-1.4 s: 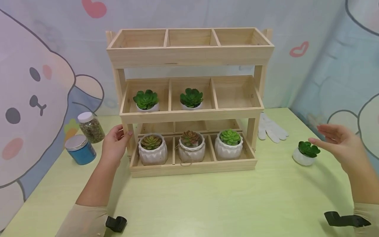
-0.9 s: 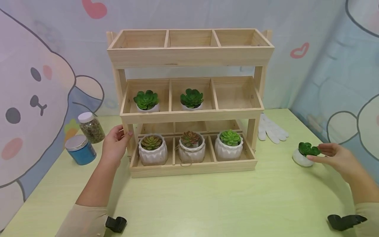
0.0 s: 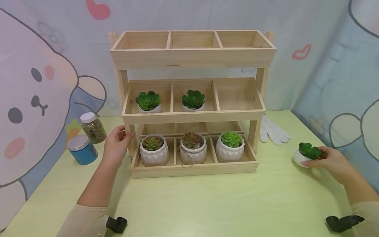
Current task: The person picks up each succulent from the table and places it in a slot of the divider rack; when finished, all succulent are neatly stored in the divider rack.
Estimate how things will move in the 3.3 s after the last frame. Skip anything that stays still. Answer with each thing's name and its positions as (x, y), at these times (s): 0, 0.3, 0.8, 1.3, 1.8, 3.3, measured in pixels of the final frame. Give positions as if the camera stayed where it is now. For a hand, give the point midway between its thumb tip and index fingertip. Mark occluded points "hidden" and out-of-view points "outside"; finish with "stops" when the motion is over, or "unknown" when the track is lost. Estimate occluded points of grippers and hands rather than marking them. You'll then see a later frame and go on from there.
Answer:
green succulent in a white pot: (307, 155) (303, 148) (278, 144) (262, 135) (248, 105) (235, 98)
right hand: (297, 155) (293, 149) (272, 146) (256, 138) (243, 110) (231, 101)

